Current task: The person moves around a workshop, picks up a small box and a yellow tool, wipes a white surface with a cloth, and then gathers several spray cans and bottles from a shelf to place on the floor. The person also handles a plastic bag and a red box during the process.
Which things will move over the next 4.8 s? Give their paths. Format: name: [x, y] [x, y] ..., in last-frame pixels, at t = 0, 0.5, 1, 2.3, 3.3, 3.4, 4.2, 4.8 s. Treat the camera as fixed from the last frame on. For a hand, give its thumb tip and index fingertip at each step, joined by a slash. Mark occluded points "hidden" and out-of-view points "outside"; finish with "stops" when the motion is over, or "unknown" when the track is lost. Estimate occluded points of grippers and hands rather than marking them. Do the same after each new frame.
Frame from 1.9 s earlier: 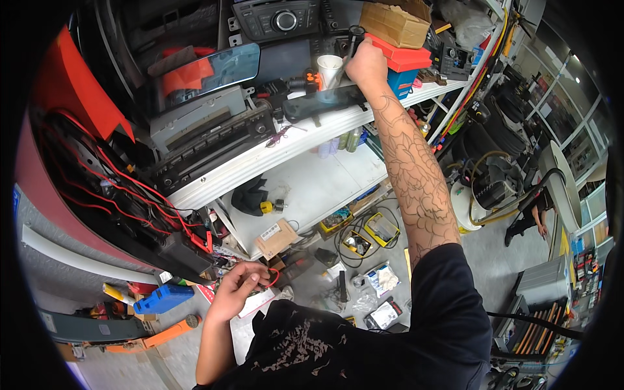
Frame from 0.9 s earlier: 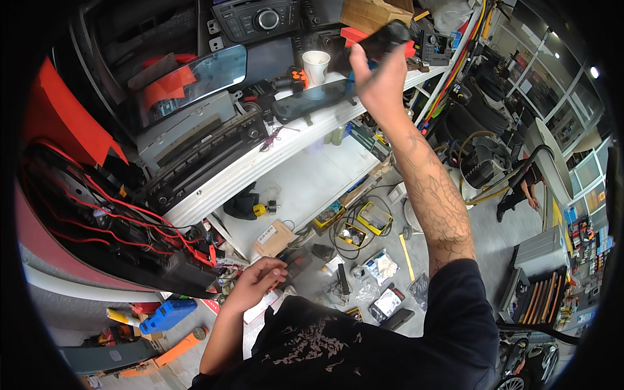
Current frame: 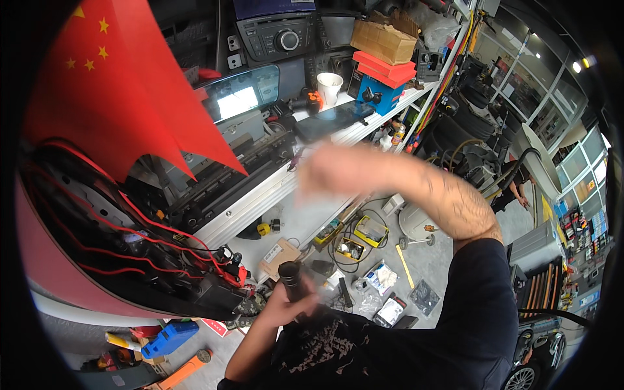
black flashlight: [293, 286] [276, 295] [281, 296] [267, 320] [268, 312] [271, 311] [277, 306] [320, 291]
black and orange clamp mount: [311, 100] [305, 99] [336, 87] [275, 303] [278, 297] [280, 296] [287, 292] [335, 289]
small black corded device: [362, 110] [362, 110] hidden [345, 114] [328, 91] [336, 95] [280, 106] hidden
left hand: [316, 298]/[310, 294] [298, 303]/[293, 298] [301, 305]/[294, 301] [237, 311]/[269, 291] [246, 306]/[278, 289] [249, 302]/[280, 286] [258, 294]/[289, 285] [330, 284]/[331, 279]
right hand: [306, 199]/[321, 196] [306, 103]/[314, 92] [338, 95]/[353, 83] [338, 113]/[337, 109] [347, 104]/[332, 68] [351, 119]/[342, 78] [265, 112]/[277, 92] [408, 269]/[411, 262]

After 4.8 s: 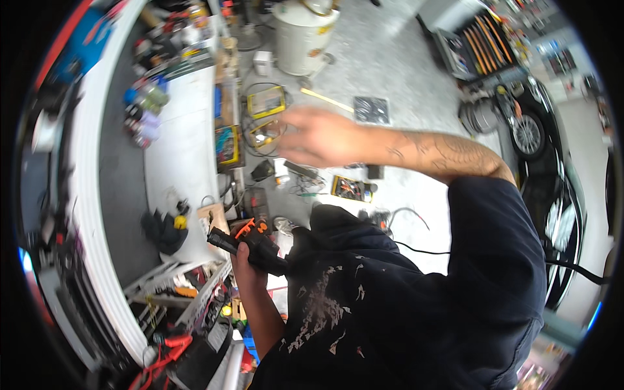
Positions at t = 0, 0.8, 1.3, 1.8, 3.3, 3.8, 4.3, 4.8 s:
black flashlight: [245, 252] [444, 88] [469, 36] [469, 18] [461, 59] hidden hidden hidden
black and orange clamp mount: [254, 234] [456, 103] [472, 43] [473, 23] [462, 65] hidden hidden hidden
left hand: [242, 241]/[245, 224] [454, 97]/[450, 98] [474, 39]/[471, 42] [473, 23]/[470, 24] [460, 58]/[461, 59] [456, 60]/[457, 62] [455, 62]/[457, 65] [457, 67]/[456, 67]
right hand: [286, 159]/[283, 146] [460, 114]/[466, 100] [466, 39]/[472, 45] [473, 20]/[476, 26] [461, 64]/[460, 69] [462, 67]/[462, 68] [455, 67]/[454, 68] [455, 68]/[454, 69]

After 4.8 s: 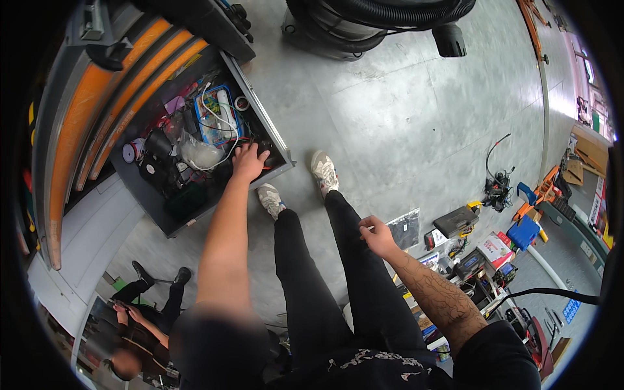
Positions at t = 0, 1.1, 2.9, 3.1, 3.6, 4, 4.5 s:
left hand: [268, 154]/[257, 145] [393, 297]/[397, 292] [514, 318]/[513, 318] [503, 317]/[502, 317] [487, 312]/[484, 317] [493, 322]/[493, 320] [484, 320]/[484, 323]
right hand: [361, 229]/[361, 225] outside [507, 335]/[507, 335] [504, 335]/[502, 336] [493, 328]/[492, 329] [494, 322]/[491, 322] [487, 331]/[484, 328]

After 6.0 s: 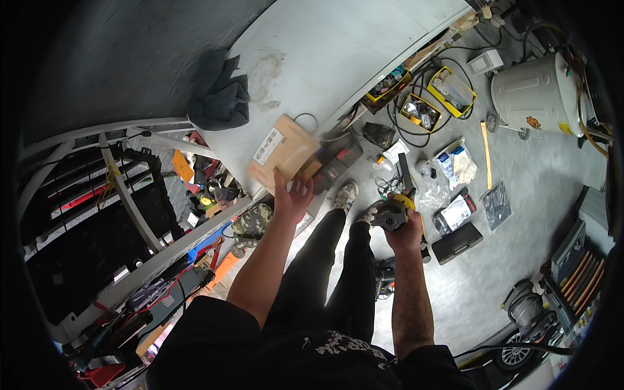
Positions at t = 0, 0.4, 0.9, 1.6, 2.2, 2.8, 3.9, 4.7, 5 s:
round yellow tool: [403, 203] [392, 202] [392, 208] [408, 236] [422, 264] [441, 271] [412, 277] [417, 276] [394, 274]
small black motor: [390, 216] [388, 222] [389, 232] [402, 246] [392, 291] hidden hidden hidden hidden
flat brown cardboard box: [283, 155] [281, 168] [326, 178] [392, 226] [381, 217] [407, 236] [396, 252] [399, 249] [377, 250]
left hand: [280, 171]/[295, 175] [262, 183]/[261, 169] [307, 176]/[308, 160] [362, 230]/[385, 226] [366, 227]/[385, 225] [386, 240]/[398, 229] [383, 259]/[401, 228] [385, 256]/[396, 244] [366, 259]/[371, 247]
right hand: [412, 211]/[402, 190] [409, 204]/[395, 187] [397, 212]/[385, 190] [404, 229]/[410, 210] [386, 270]/[403, 242] [395, 275]/[424, 248] [385, 284]/[396, 257] [388, 286]/[401, 261] [371, 283]/[379, 258]

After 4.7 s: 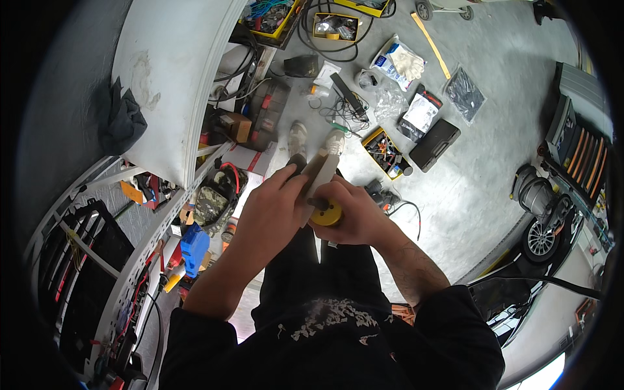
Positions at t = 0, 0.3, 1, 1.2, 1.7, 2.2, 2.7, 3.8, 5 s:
round yellow tool: [326, 213] [310, 215] [325, 224] [324, 220] [321, 222] [317, 221] [317, 228] [317, 229] [333, 168]
flat brown cardboard box: [314, 180] [301, 189] [318, 211] [315, 214] [314, 214] [311, 209] [310, 214] [306, 214] [273, 208]
yellowish printed card: hidden hidden [316, 198] [301, 192] [299, 190] [304, 191] [305, 206] hidden hidden
left hand: [294, 196]/[303, 177] [291, 204]/[294, 189] [304, 208]/[301, 205] [293, 187]/[283, 185] [294, 196]/[289, 177] [298, 181]/[298, 169] [300, 207]/[309, 180] [302, 219]/[305, 205] [268, 217]/[263, 213]
right hand: [316, 229]/[315, 195] [303, 230]/[300, 199] [315, 236]/[319, 211] [315, 232]/[319, 206] [310, 232]/[315, 207] [307, 234]/[312, 208] [307, 239]/[311, 215] [308, 240]/[312, 215] [343, 162]/[331, 158]

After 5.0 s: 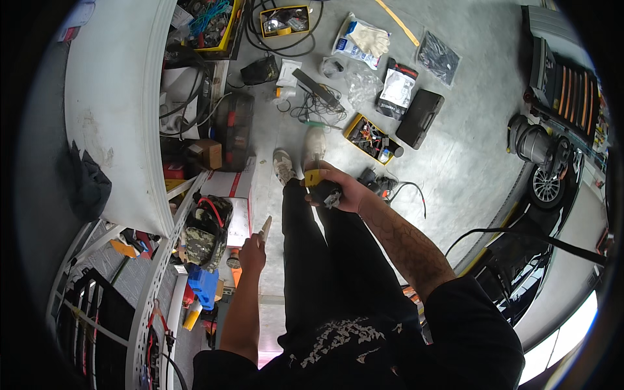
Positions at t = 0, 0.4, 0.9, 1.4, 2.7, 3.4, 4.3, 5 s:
round yellow tool: [313, 178] [326, 176] [353, 148] [371, 129] hidden hidden hidden hidden
flat brown cardboard box: [265, 230] [269, 241] [289, 174] [331, 187] hidden hidden outside outside
left hand: [262, 241]/[256, 238] [268, 244]/[263, 241] [287, 192]/[281, 186] [324, 201]/[320, 194] unknown
right hand: [322, 169]/[309, 167] [329, 173]/[323, 168] [360, 141]/[371, 134] [352, 152]/[359, 139] unknown

